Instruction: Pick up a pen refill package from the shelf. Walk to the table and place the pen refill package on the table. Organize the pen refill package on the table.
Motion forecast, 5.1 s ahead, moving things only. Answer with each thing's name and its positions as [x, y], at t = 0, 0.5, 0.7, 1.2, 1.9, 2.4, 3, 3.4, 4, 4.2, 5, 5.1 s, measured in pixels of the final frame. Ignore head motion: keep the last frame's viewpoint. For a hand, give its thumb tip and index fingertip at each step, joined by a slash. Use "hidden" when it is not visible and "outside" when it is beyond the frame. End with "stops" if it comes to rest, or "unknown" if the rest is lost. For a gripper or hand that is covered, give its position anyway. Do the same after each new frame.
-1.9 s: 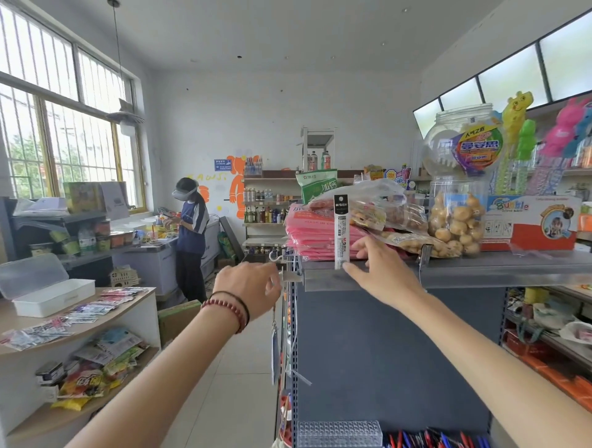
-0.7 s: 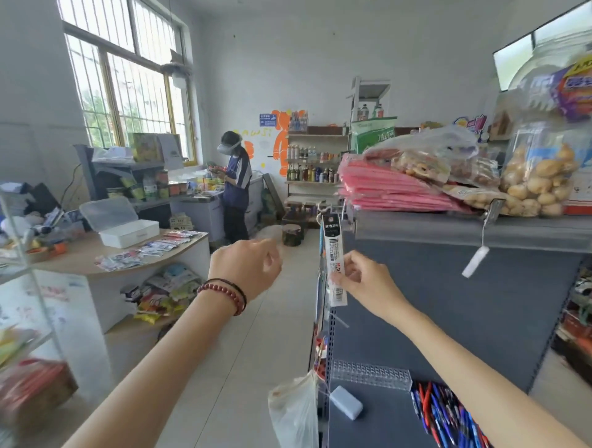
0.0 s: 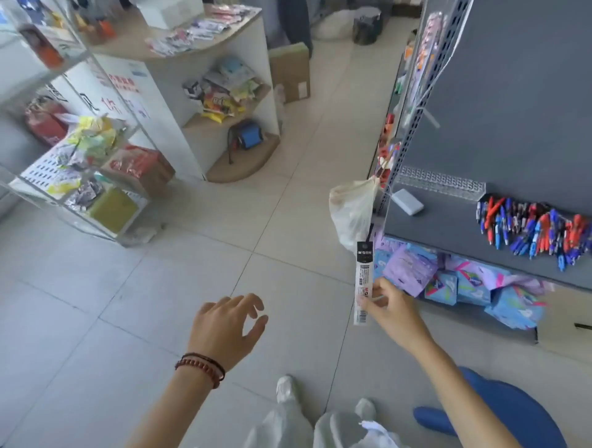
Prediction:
white refill package with black top: [364, 283] [318, 281] [307, 245] [272, 181] [286, 117] [299, 85] [284, 48] [258, 37] [220, 47] [220, 54] [220, 63] [220, 63]
left hand: [266, 315]/[263, 310] [216, 293]/[217, 298] [218, 258]/[221, 262] [205, 186]/[209, 189] [237, 97]/[242, 101] [250, 62]/[253, 67] [238, 30]/[241, 32] [227, 16]/[229, 20] [212, 15]/[212, 19] [207, 16]/[207, 21] [197, 21]/[194, 24] [196, 21]/[193, 24]
right hand: [357, 300]/[363, 298] [306, 293]/[311, 292] [298, 254]/[303, 253] [263, 179]/[265, 177] [274, 107]/[275, 104] [289, 68]/[290, 66] [273, 26]/[275, 27] [252, 11]/[252, 10] [217, 14]/[218, 10] [217, 21]/[216, 17] [218, 11]/[217, 10] [220, 11]/[220, 7]

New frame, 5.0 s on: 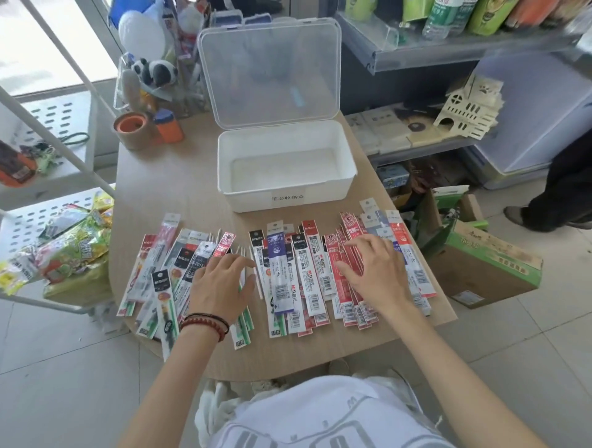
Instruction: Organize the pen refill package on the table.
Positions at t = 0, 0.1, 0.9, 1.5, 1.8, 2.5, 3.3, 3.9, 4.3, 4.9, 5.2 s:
pile of assorted refill packages: [278, 275] [278, 275] [271, 275] [264, 277] [259, 280] [267, 279] [290, 277] stops
left hand: [253, 273]/[253, 264] [251, 272]/[251, 262] [237, 278]/[239, 270] [194, 278]/[149, 257] [172, 293]/[156, 268] [213, 267]/[178, 251] [276, 272]/[240, 256] [274, 277]/[229, 257] [284, 279]/[250, 253] [290, 278]/[243, 246] [289, 274]/[225, 251]
right hand: [337, 259]/[348, 240] [347, 256]/[363, 233] [331, 262]/[360, 233] [313, 265]/[343, 232] [314, 267]/[343, 234] [311, 265]/[344, 233] [306, 268]/[328, 238] [309, 275]/[335, 234] [303, 277]/[321, 240] [307, 273]/[320, 241] [308, 261]/[320, 239]

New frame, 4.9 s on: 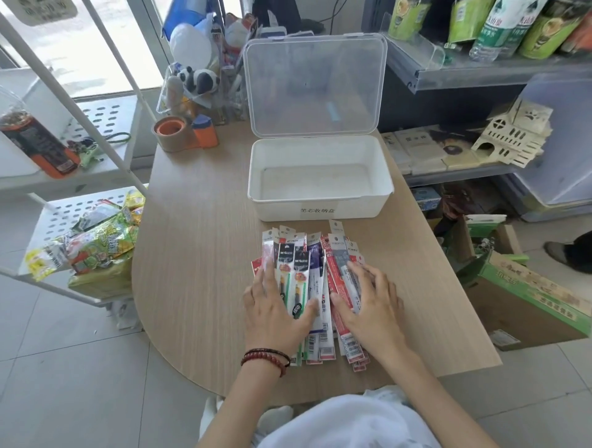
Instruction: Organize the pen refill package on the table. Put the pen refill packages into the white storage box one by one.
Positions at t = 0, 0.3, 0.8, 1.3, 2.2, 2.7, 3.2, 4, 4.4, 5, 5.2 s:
white refill package with black top: hidden hidden hidden hidden [275, 307] [289, 310] [290, 308] [247, 221] [238, 207] [250, 226] [249, 230]
pile of assorted refill packages: [314, 295] [314, 295] [321, 291] [321, 293] [326, 291] [297, 244] stops
small bunch of refill packages: hidden hidden hidden [277, 269] [260, 270] [261, 270] [264, 270] [217, 192] [206, 176] [222, 195] [220, 198]
gray refill package: hidden hidden hidden hidden hidden hidden [284, 239] [276, 145] [256, 145] [254, 178] [255, 183]
red and white refill package: hidden hidden hidden hidden [279, 252] [290, 249] [281, 246] [232, 166] [222, 152] [238, 173] [235, 173]
left hand: [315, 296]/[268, 256] [315, 291]/[248, 260] [310, 294]/[252, 261] [292, 287]/[271, 281] [269, 276]/[273, 273] [277, 275]/[285, 278] [287, 282]/[287, 280] [242, 195]/[240, 196] [232, 177]/[231, 181] [245, 194]/[245, 199] [244, 200]/[245, 204]
right hand: [333, 292]/[349, 259] [335, 279]/[349, 257] [337, 277]/[338, 258] [327, 283]/[327, 264] [327, 280]/[327, 261] [295, 274]/[298, 259] [295, 276]/[302, 260] [291, 175]/[292, 165] [271, 172]/[267, 161] [264, 208]/[259, 188] [262, 214]/[258, 195]

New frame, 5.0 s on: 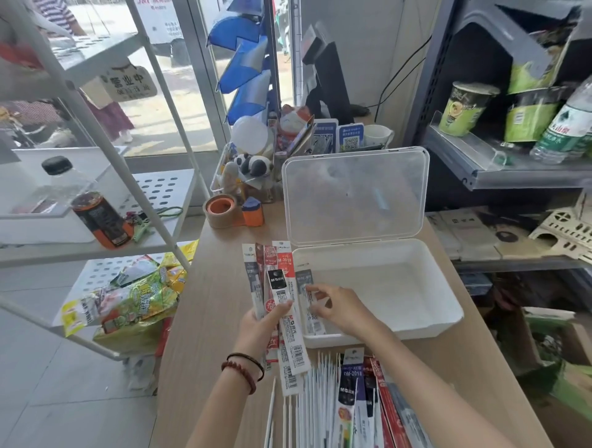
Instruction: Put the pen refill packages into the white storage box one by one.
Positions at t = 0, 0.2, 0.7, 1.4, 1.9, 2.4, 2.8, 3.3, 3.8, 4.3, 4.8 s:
white refill package with black top: [289, 321] [287, 325] [285, 326] [294, 327] [294, 332] [294, 331] [296, 317] [328, 293] [354, 299] [350, 306] [350, 304]
small bunch of refill packages: [267, 298] [265, 302] [260, 303] [269, 303] [267, 306] [269, 305] [264, 300] [299, 286] [299, 290] stops
red and white refill package: [287, 275] [283, 275] [277, 275] [317, 279] [310, 298] [309, 299] [312, 305] stops
left hand: [292, 302]/[291, 304] [290, 308]/[289, 309] [289, 306]/[285, 306] [298, 309]/[298, 309] [295, 314]/[300, 316] [296, 313]/[299, 316] [300, 298]/[295, 304] [327, 300]/[323, 298] [325, 297]/[319, 294] [329, 301]/[320, 294] [322, 302]/[317, 297]
right hand: [307, 308]/[303, 283] [305, 314]/[301, 289] [301, 290]/[301, 290] [321, 277]/[325, 278] [312, 309]/[318, 299] [307, 313]/[304, 293] [303, 310]/[311, 309] [327, 304]/[339, 295] [352, 302]/[346, 290] [360, 308]/[354, 294] [354, 311]/[344, 294]

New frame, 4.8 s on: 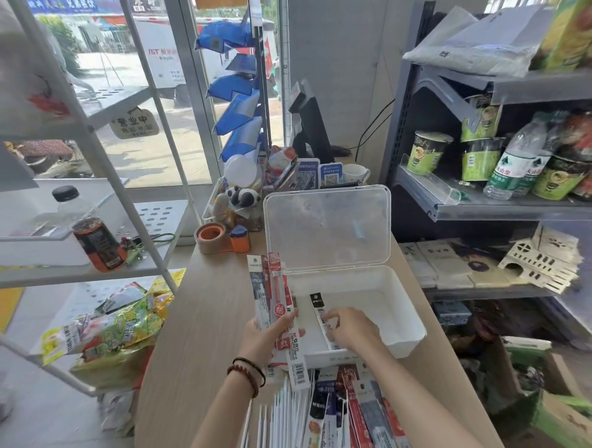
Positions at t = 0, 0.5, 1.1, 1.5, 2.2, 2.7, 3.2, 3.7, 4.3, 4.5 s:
small bunch of refill packages: [273, 308] [268, 307] [262, 308] [247, 309] [255, 308] [291, 293] [295, 299] [296, 302] [308, 309] [303, 305]
narrow red refill package: [278, 292] [283, 299] [290, 295] [306, 296] [318, 307] [347, 314] [349, 317] [348, 313] [348, 305] [348, 305]
white refill package with red top: [295, 352] [285, 356] [280, 338] [266, 333] [275, 333] [312, 311] [319, 317] [319, 319] [334, 318] [340, 311]
red and white refill package: hidden [271, 299] [268, 304] [252, 305] [261, 303] [297, 289] [300, 294] [301, 298] [316, 309] [314, 306]
left hand: [296, 316]/[292, 312] [299, 326]/[291, 313] [282, 322]/[278, 315] [266, 322]/[264, 316] [275, 321]/[272, 315] [312, 301]/[307, 298] [317, 308]/[312, 304] [317, 309]/[313, 307] [328, 315]/[322, 313] [327, 312]/[322, 309]
right hand: [329, 330]/[321, 314] [285, 305]/[292, 304] [287, 294]/[292, 292] [295, 300]/[305, 302] [317, 317]/[316, 308] [350, 327]/[347, 314] [345, 330]/[342, 312] [328, 339]/[340, 312] [331, 314]/[338, 314] [336, 308]/[342, 307]

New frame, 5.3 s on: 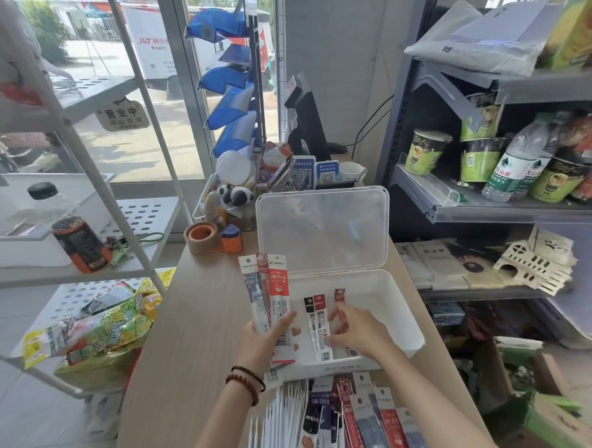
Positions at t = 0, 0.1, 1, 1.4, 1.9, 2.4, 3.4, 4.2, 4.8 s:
small bunch of refill packages: [269, 309] [270, 306] [272, 301] [235, 317] [235, 322] [229, 327] [293, 308] [303, 316] [301, 316]
red and white refill package: [280, 308] [282, 306] [289, 307] [290, 307] [276, 328] [278, 315] stops
narrow red refill package: [265, 291] [268, 289] [279, 285] [247, 316] [246, 320] [242, 326] [355, 306] [350, 322] [349, 322]
left hand: [296, 317]/[291, 316] [296, 314]/[292, 315] [295, 315]/[292, 312] [248, 311]/[258, 324] [249, 327]/[254, 326] [243, 324]/[246, 329] [311, 308]/[309, 323] [309, 315]/[310, 316] [311, 313]/[309, 312]
right hand: [321, 342]/[327, 322] [323, 341]/[322, 325] [292, 297]/[299, 287] [293, 307]/[304, 299] [285, 340]/[278, 318] [283, 333]/[279, 321] [345, 297]/[351, 301] [346, 329]/[345, 310] [344, 309]/[347, 304]

